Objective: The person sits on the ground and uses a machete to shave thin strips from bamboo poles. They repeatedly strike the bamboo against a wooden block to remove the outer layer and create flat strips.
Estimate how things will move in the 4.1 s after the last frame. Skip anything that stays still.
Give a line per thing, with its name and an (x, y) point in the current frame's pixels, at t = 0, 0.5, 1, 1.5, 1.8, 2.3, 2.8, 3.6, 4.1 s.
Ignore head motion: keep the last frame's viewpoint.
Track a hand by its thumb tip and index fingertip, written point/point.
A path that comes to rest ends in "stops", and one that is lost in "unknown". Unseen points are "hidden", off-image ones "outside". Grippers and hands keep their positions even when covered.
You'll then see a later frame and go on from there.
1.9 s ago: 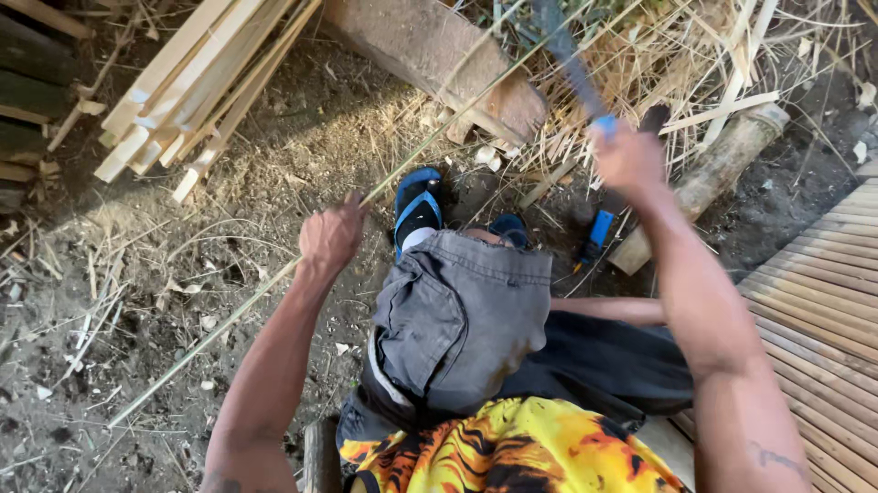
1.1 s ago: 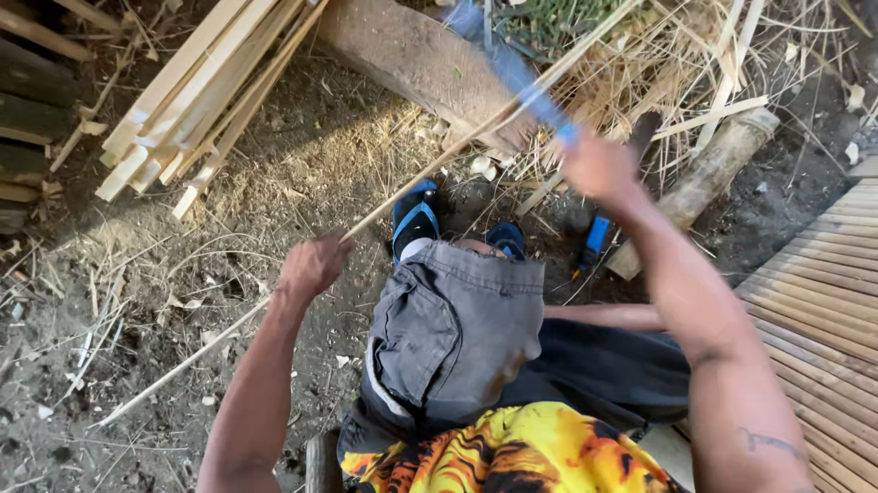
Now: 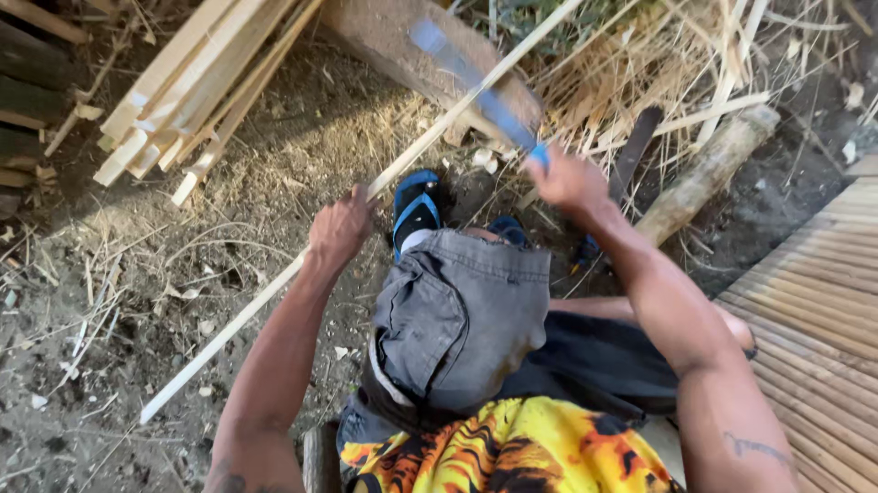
blue-handled machete: (494, 107) (535, 79) (492, 97) (577, 61) (549, 70) (517, 78) (537, 81) (543, 75) (613, 60)
long green-backed bamboo slat: (384, 179) (373, 185) (391, 172) (362, 177) (310, 218) (354, 220) (341, 230) (331, 231) (307, 251)
left hand: (372, 201)/(360, 201) (355, 206)/(351, 212) (381, 192)/(375, 196) (359, 190)/(351, 191) (446, 108)/(445, 111) (383, 177)/(385, 191) (374, 208)/(369, 215) (371, 196)/(357, 204) (336, 233)/(328, 239)
right hand: (531, 168)/(552, 168) (564, 144)/(580, 151) (529, 159)/(548, 165) (590, 107)/(610, 118) (559, 133)/(574, 141) (547, 126)/(567, 132) (573, 136)/(587, 140) (566, 130)/(587, 141) (611, 113)/(629, 120)

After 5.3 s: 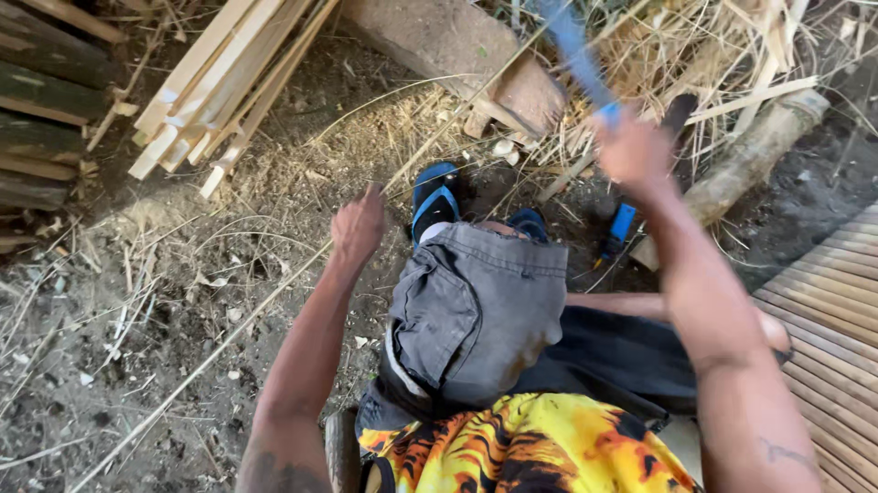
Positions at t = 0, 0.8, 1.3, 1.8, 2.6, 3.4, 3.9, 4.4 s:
blue-handled machete: (582, 66) (567, 79) (625, 54) (574, 65) (464, 152) (486, 162) (674, 69) (465, 128)
long green-backed bamboo slat: (336, 237) (375, 210) (366, 226) (383, 200) (381, 229) (368, 245) (359, 223) (346, 235)
left hand: (382, 196)/(376, 194) (451, 153)/(434, 112) (396, 200)/(395, 186) (436, 125)/(433, 146) (428, 172)/(421, 196) (396, 217)/(394, 232) (413, 164)/(413, 169) (407, 178)/(406, 184)
right hand: (592, 132)/(612, 131) (580, 136)/(599, 138) (629, 94)/(640, 107) (581, 112)/(598, 117) (535, 168)/(554, 171) (552, 172)/(577, 165) (662, 120)/(653, 135) (517, 193)/(536, 189)

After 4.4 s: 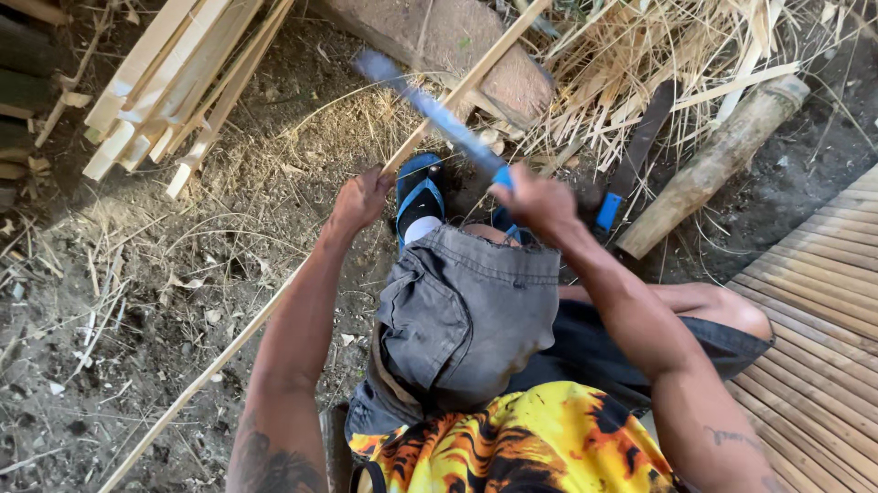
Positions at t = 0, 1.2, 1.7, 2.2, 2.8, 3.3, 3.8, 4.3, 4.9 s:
blue-handled machete: (446, 125) (659, 40) (605, 37) (639, 33) (602, 34) (595, 25) (484, 85) (493, 76) (517, 61)
long green-backed bamboo slat: (327, 236) (324, 235) (321, 240) (311, 251) (305, 250) (256, 289) (126, 475) (150, 466) (251, 351)
left hand: (388, 176)/(386, 181) (366, 198)/(358, 178) (380, 185)/(373, 179) (376, 187)/(370, 193) (377, 188)/(370, 190) (430, 134)/(418, 103) (299, 295)/(288, 287) (326, 274)/(317, 260) (230, 91)/(205, 51)
right hand: (500, 191)/(519, 187) (655, 91)/(668, 105) (602, 95)/(629, 95) (637, 91)/(648, 100) (625, 116)/(634, 110) (601, 109)/(628, 105) (534, 150)/(538, 149) (514, 152)/(520, 157) (514, 150)/(521, 158)

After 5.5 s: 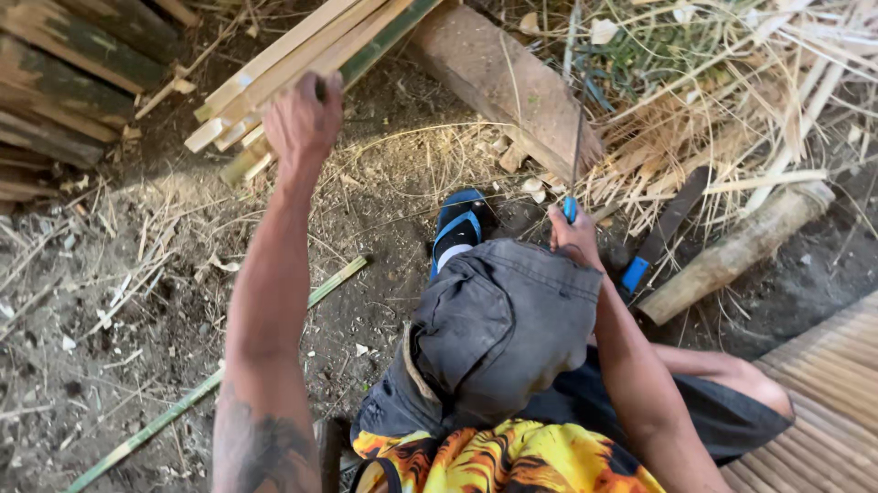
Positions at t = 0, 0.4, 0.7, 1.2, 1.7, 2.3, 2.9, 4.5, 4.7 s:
blue-handled machete: (575, 157) (586, 163) (648, 190) (563, 125) (556, 142) (599, 118) (583, 107) (555, 130) (665, 114)
long green-backed bamboo slat: (377, 48) (507, 136) (558, 122) (532, 143) (532, 147) (520, 151) (509, 140) (481, 167) (439, 198)
left hand: (334, 86)/(322, 98) (469, 177)/(450, 178) (512, 162)/(515, 130) (492, 172)/(496, 180) (489, 176)/(490, 195) (456, 187)/(454, 205) (477, 162)/(468, 172) (503, 152)/(494, 165) (428, 197)/(426, 209)
right hand: (552, 207)/(558, 217) (561, 214)/(567, 228) (610, 225)/(614, 227) (582, 199)/(598, 197) (589, 197)/(602, 203) (611, 178)/(625, 178) (598, 167)/(612, 174) (592, 183)/(603, 190) (658, 152)/(675, 166)

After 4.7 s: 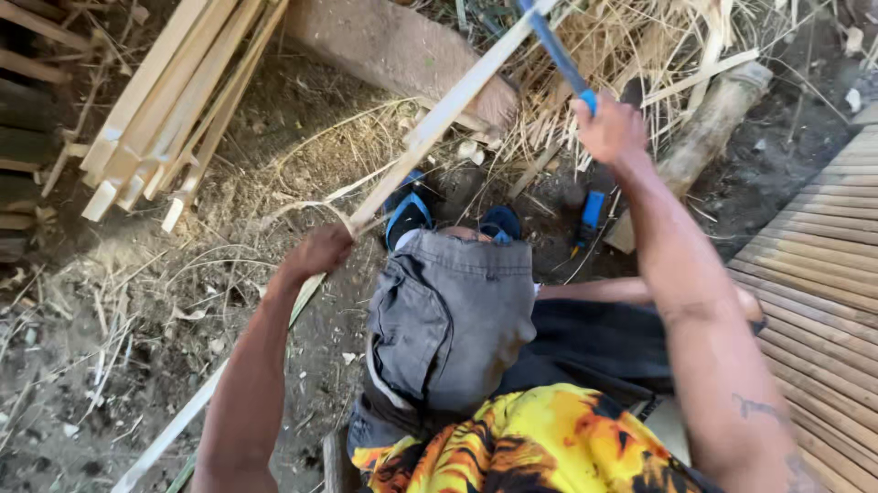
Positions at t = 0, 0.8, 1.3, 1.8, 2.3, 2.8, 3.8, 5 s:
blue-handled machete: (558, 55) (420, 172) (504, 60) (529, 56) (523, 40) (501, 51) (415, 173) (529, 114)
long green-backed bamboo slat: (368, 212) (367, 209) (330, 225) (380, 164) (336, 228) (344, 222) (342, 231) (334, 212)
left hand: (354, 216)/(359, 227) (366, 201)/(366, 223) (318, 241)/(325, 262) (405, 115)/(410, 131) (338, 209)/(345, 229) (330, 226)/(339, 245) (331, 235)/(338, 233) (374, 186)/(372, 179)
right hand: (564, 98)/(587, 105) (497, 175)/(516, 167) (523, 145)/(534, 135) (545, 103)/(566, 110) (537, 88)/(556, 92) (530, 99)/(555, 99) (494, 152)/(511, 143) (531, 164)/(531, 178)

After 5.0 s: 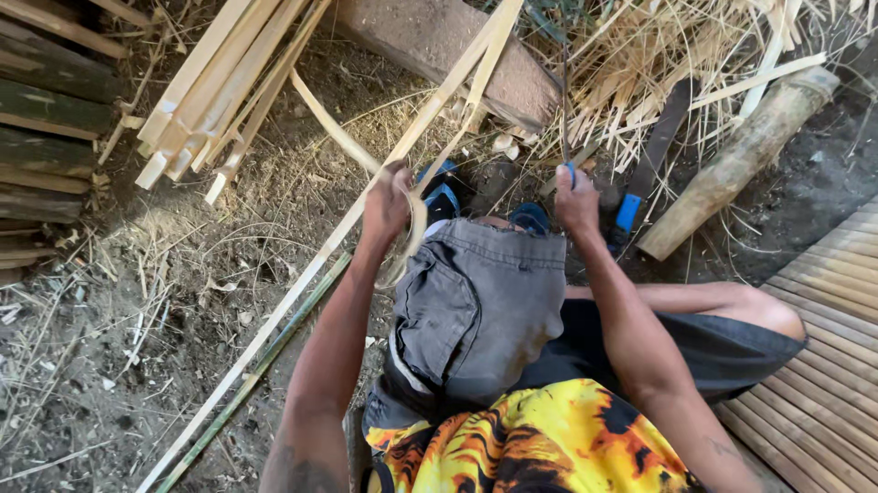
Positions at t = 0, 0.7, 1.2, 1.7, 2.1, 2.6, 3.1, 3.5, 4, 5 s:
blue-handled machete: (565, 116) (562, 123) (558, 130) (576, 167) (629, 109) (554, 130) (553, 143) (564, 141) (583, 77) (582, 60)
long green-backed bamboo slat: (365, 200) (483, 79) (451, 98) (426, 113) (405, 140) (437, 139) (396, 178) (374, 200) (388, 214) (376, 224)
long pale bamboo shaving: (490, 62) (554, 18) (610, 75) (570, 76) (507, 81) (666, 35) stops
left hand: (406, 176)/(404, 170) (511, 90)/(504, 92) (575, 43)/outside (428, 103)/(425, 110) (401, 122)/(398, 126) (445, 89)/(430, 100) unknown
right hand: (564, 167)/(563, 181) (559, 178)/(554, 194) (551, 186)/(555, 196) (573, 228)/(558, 229) (580, 193)/(578, 183) (550, 199)/(551, 206) (551, 210)/(556, 221) (555, 202)/(571, 198) (591, 144)/(604, 147) (610, 110)/(636, 116)

